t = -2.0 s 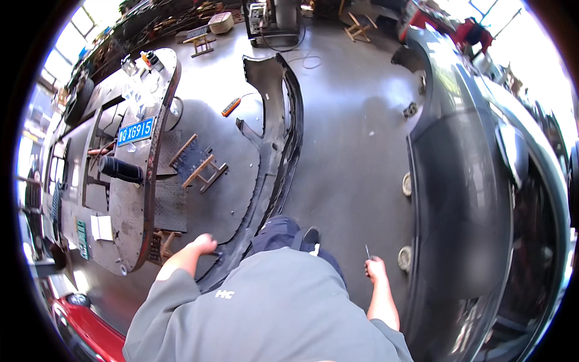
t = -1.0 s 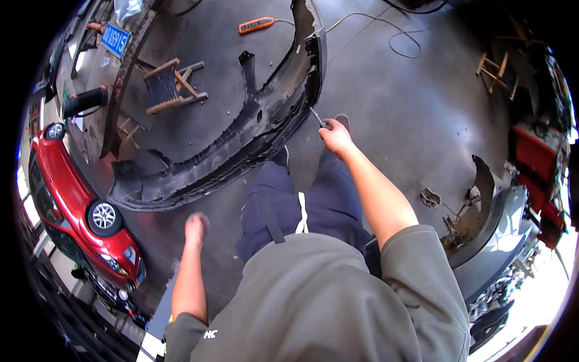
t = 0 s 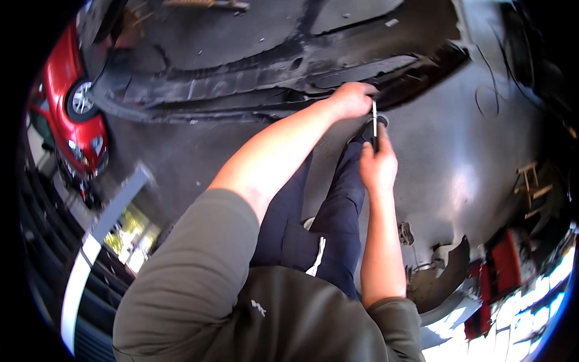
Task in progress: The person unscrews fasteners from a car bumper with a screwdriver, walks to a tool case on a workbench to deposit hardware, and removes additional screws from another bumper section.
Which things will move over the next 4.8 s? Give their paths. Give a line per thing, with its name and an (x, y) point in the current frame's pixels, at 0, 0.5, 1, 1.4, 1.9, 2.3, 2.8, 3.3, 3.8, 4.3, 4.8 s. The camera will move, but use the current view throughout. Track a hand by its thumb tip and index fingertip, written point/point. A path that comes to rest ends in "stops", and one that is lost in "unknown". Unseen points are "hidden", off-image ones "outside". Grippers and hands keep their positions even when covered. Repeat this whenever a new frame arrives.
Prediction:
socket screwdriver with black handle: (375, 134) (378, 148) (370, 141) (377, 149) (379, 144) (373, 144) stops
left hand: (367, 99)/(376, 93) (368, 110)/(378, 103) (362, 100)/(372, 94) (359, 104)/(370, 97) (362, 108)/(370, 102) (362, 107)/(368, 100) (362, 111)/(370, 104) stops
right hand: (370, 141)/(385, 123) (387, 155)/(380, 149) (364, 156)/(377, 139) (374, 165)/(382, 153) (377, 165)/(386, 153) (371, 164)/(376, 152) (377, 160)/(370, 147) (371, 157)/(363, 144) (364, 159)/(369, 147) (375, 158)/(367, 144) (368, 161)/(364, 147)

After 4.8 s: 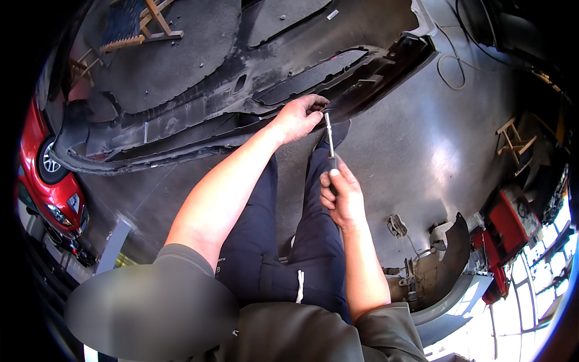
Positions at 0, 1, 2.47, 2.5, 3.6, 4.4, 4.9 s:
left hand: (320, 115)/(326, 103) (318, 117)/(327, 106) (324, 115)/(327, 102) (324, 116)/(327, 102) (325, 172)/(342, 171) (330, 175)/(349, 197) (323, 178)/(340, 195)
right hand: (334, 174)/(327, 157) (333, 173)/(345, 150) (341, 156)/(331, 153) (339, 157)/(332, 155) (330, 145)/(324, 152) (331, 154)/(326, 161) (327, 150)/(318, 157)

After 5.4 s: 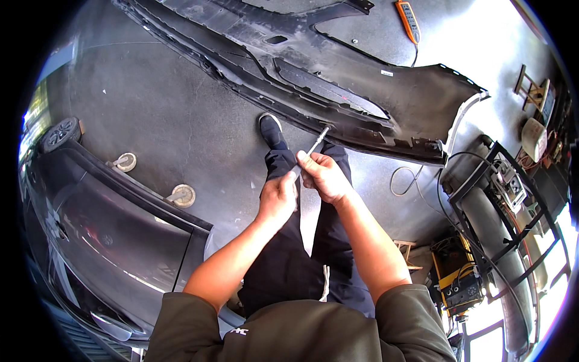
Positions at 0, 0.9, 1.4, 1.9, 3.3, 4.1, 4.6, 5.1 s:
socket screwdriver with black handle: (303, 161) (309, 159) (309, 160) (308, 159) (309, 169) (302, 168) (308, 186) (240, 151)
left hand: (291, 174)/(293, 194) (295, 173)/(300, 193) (304, 179)/(293, 181) (279, 171)/(301, 189) (326, 122)/(319, 133) (316, 125)/(315, 130) (311, 137)/(311, 144) (160, 143)/(166, 145)
right hand: (300, 154)/(302, 168) (311, 152)/(298, 157) (310, 153)/(305, 166) (306, 153)/(300, 165) (315, 149)/(309, 150) (313, 147)/(306, 145) (314, 154)/(304, 154) (218, 138)/(226, 146)

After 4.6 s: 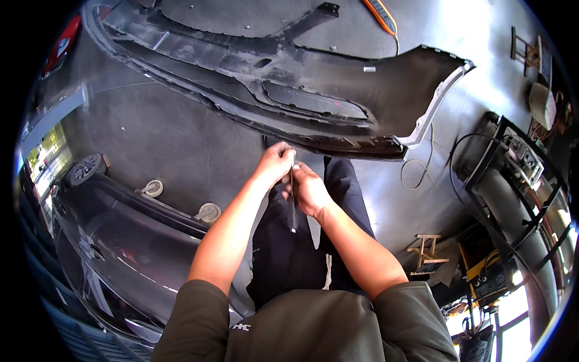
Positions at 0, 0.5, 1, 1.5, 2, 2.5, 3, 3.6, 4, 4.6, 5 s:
socket screwdriver with black handle: (293, 195) (228, 175) (107, 81) (75, 49) hidden hidden hidden hidden hidden hidden hidden
left hand: (293, 152)/(295, 157) (173, 176)/(177, 177) (98, 190)/(98, 188) (93, 179)/(95, 177) (46, 100)/(46, 100) unknown
right hand: (294, 166)/(286, 168) (212, 168)/(220, 172) (224, 130)/(228, 129) (72, 51)/(75, 49) (88, 45)/(91, 47) unknown

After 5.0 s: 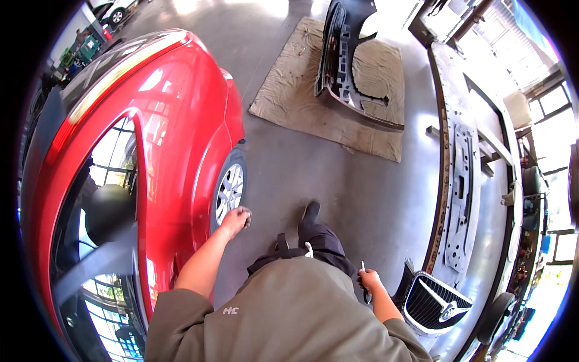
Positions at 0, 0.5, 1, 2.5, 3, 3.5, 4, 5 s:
socket screwdriver with black handle: (365, 282) (383, 173) (370, 140) (308, 280) (251, 270) outside outside outside
left hand: (247, 213)/(250, 215) (268, 107)/(271, 108) (291, 72)/(293, 73) (360, 158)/(356, 159) (392, 302)/(389, 300) (369, 343)/(366, 340) outside outside
right hand: (359, 270)/(358, 276) (377, 162)/(376, 168) (365, 135)/(362, 142) (321, 283)/(316, 277) (258, 277)/(254, 270) outside outside outside

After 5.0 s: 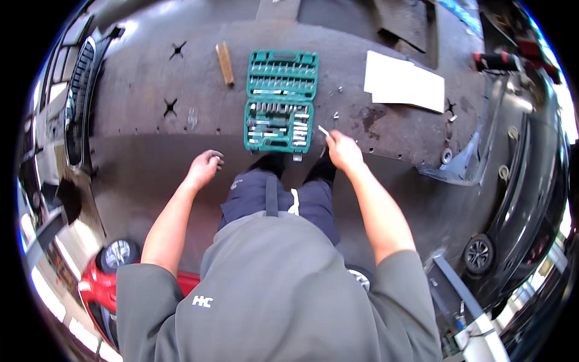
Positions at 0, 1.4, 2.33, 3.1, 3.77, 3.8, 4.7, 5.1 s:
left hand: (216, 158)/(221, 157) (242, 205)/(247, 203) (226, 273)/(229, 270) (170, 259)/(175, 257) (126, 263)/(131, 262) (127, 263)/(131, 262) (78, 266)/(79, 264) (82, 265)/(83, 264)
right hand: (329, 138)/(332, 138) (270, 113)/(268, 110) (256, 123)/(260, 121) (114, 178)/(117, 175) (81, 202)/(83, 200) (80, 205)/(82, 203) (64, 221)/(65, 219) (63, 229)/(65, 227)

